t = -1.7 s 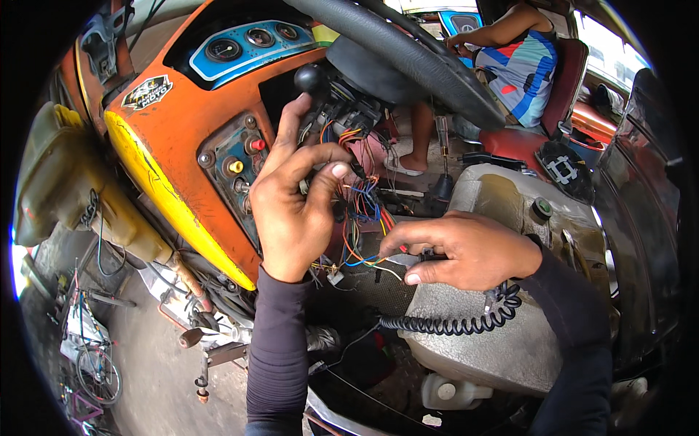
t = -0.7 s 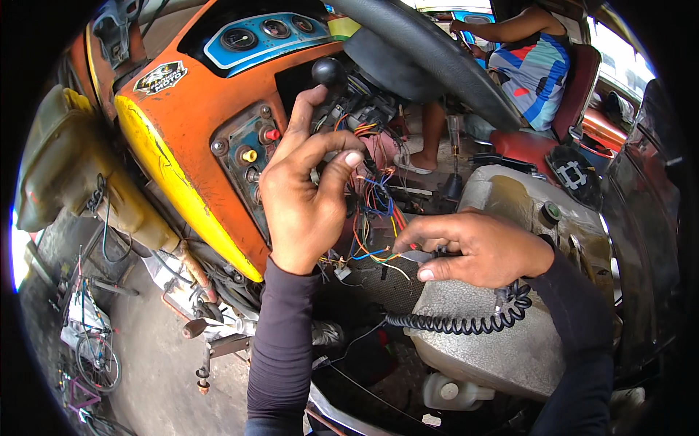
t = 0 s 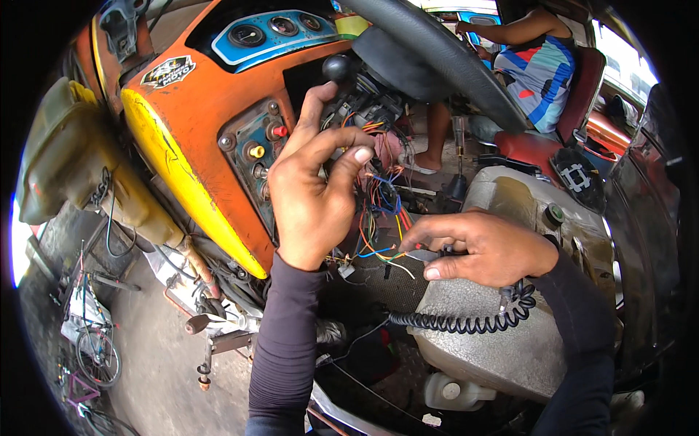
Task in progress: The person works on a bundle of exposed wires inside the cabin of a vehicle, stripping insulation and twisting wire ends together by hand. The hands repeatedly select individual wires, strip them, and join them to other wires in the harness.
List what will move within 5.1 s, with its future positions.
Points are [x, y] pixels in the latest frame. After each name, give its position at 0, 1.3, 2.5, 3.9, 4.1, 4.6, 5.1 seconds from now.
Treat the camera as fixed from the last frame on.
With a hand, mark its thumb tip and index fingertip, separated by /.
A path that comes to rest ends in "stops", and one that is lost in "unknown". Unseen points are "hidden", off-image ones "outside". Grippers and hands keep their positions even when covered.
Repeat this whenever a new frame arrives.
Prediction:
left hand: [359, 151]/[363, 137] [362, 152]/[369, 137] [362, 152]/[370, 137] [354, 173]/[356, 155] [333, 200]/[332, 190] [332, 232]/[329, 226] [335, 240]/[332, 235]

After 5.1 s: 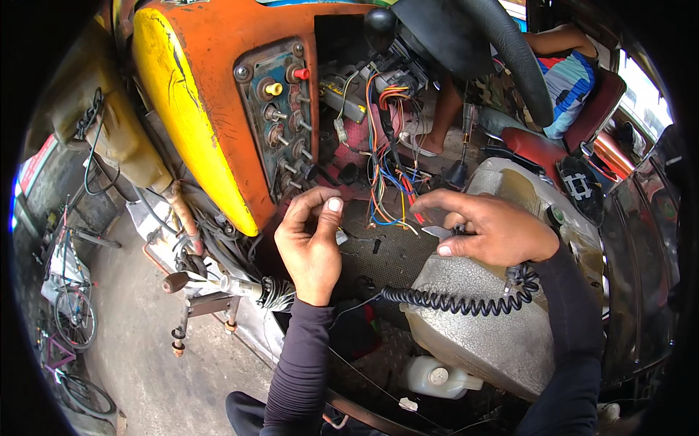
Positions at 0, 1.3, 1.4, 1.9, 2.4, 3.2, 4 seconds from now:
test light probe with black coiled cord: [458, 231] [433, 232] [432, 233] [435, 233] [435, 233] [541, 223] [532, 221]
right hand: [438, 255]/[415, 208] [423, 250]/[403, 208] [423, 250]/[402, 207] [423, 251]/[400, 206] [426, 249]/[405, 204] [525, 191]/[527, 177] [421, 231]/[424, 218]

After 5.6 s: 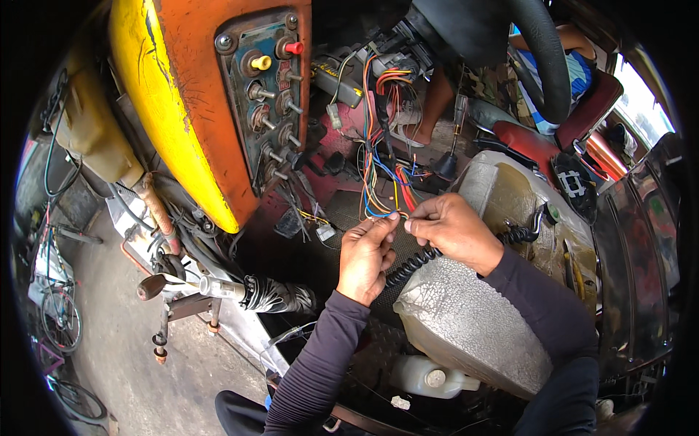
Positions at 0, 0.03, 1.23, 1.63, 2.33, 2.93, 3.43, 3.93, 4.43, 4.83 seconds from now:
left hand: [391, 215]/[394, 223] [391, 215]/[393, 224] [398, 215]/[402, 223] [373, 213]/[379, 222] [377, 213]/[382, 220] [380, 213]/[384, 218] [355, 215]/[362, 219] [340, 210]/[351, 221] [352, 214]/[356, 221] [353, 215]/[355, 217]
right hand: [405, 225]/[411, 235] [406, 224]/[411, 234] [413, 210]/[412, 222] [414, 206]/[412, 215] [407, 213]/[402, 213] [406, 216]/[403, 215] [406, 216]/[402, 215] [406, 218]/[403, 215] stops

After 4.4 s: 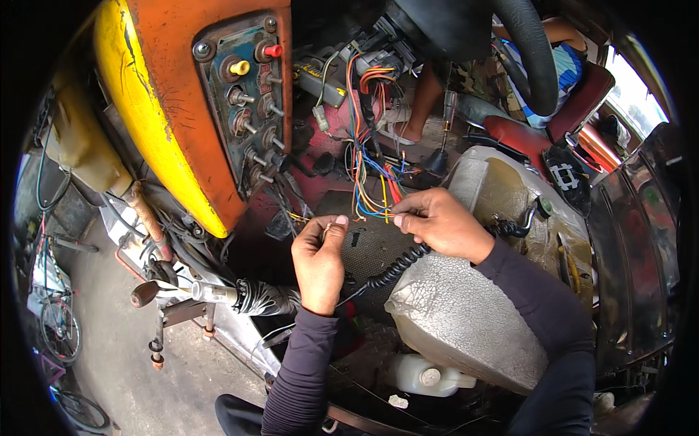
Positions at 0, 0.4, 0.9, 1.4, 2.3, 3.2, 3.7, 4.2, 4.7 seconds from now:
thin gray jumper wire: [331, 226] [326, 228] [339, 229] [337, 227] [341, 229] [354, 231] [355, 299] [368, 302] hidden
left hand: [340, 219]/[345, 225] [341, 220]/[344, 221] [363, 225]/[355, 217] [357, 223]/[351, 220] [358, 224]/[349, 221] [373, 222]/[372, 226] [357, 218]/[356, 228] [374, 222]/[383, 217] [379, 211]/[383, 225]

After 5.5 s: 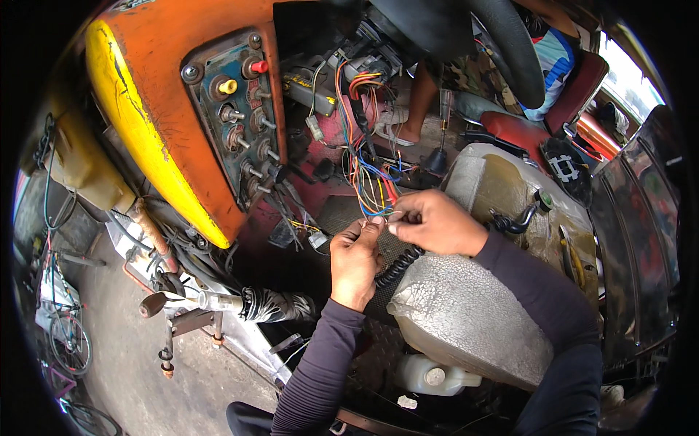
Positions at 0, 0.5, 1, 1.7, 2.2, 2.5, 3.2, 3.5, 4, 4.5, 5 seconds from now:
thin gray jumper wire: hidden hidden hidden [361, 291] [358, 296] [359, 299] [368, 301] [370, 301] [373, 304] [365, 307] [368, 300]
left hand: [379, 220]/[386, 223] [384, 220]/[389, 225] [382, 224]/[387, 233] [375, 220]/[378, 223] [370, 220]/[375, 223] [366, 220]/[372, 220] [360, 217]/[367, 218] [360, 216]/[368, 218] [369, 221]/[377, 223] [372, 224]/[381, 228] [376, 220]/[381, 225]
right hand: [390, 230]/[395, 225] [394, 233]/[401, 231] [393, 219]/[399, 222] [398, 229]/[395, 215] [395, 228]/[391, 216] [393, 229]/[390, 217] [396, 234]/[391, 219] [400, 245]/[385, 229] [399, 226]/[394, 213] [399, 235]/[387, 220] [396, 230]/[393, 218]

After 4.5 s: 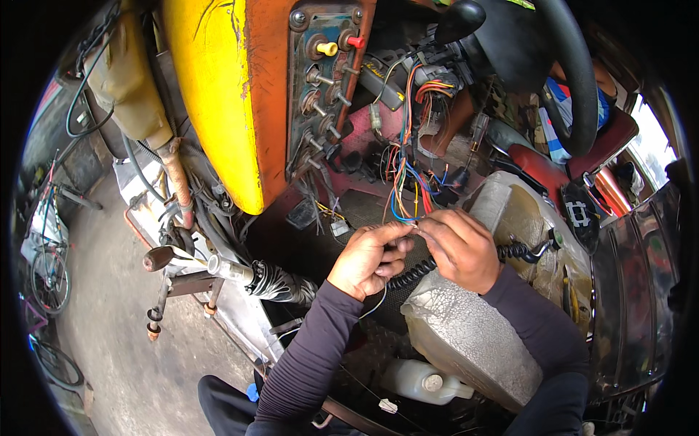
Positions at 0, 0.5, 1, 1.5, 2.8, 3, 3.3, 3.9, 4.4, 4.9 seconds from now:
test light probe with black coiled cord: [544, 246] [544, 246] [544, 246] [544, 246] [542, 239] [529, 227] [500, 220] [470, 223] [479, 215] [548, 96]
thin gray jumper wire: [379, 303] [384, 297] hidden hidden hidden [365, 290] [278, 318] [292, 313] [289, 312] [294, 308]
left hand: [404, 224]/[411, 230] [409, 221]/[413, 226] [404, 217]/[407, 219] [411, 219]/[415, 223] [384, 219]/[394, 232] [382, 221]/[382, 239] [348, 202]/[358, 211] [403, 218]/[409, 188] [403, 217]/[408, 198] [408, 211]/[413, 202]
right hand: [428, 240]/[424, 224] [426, 235]/[427, 222] [426, 232]/[427, 220] [420, 229]/[418, 226] [527, 247]/[541, 235] [524, 233]/[533, 212] [491, 223]/[486, 200] [445, 227]/[440, 214] [456, 223]/[445, 191] [470, 76]/[503, 21]

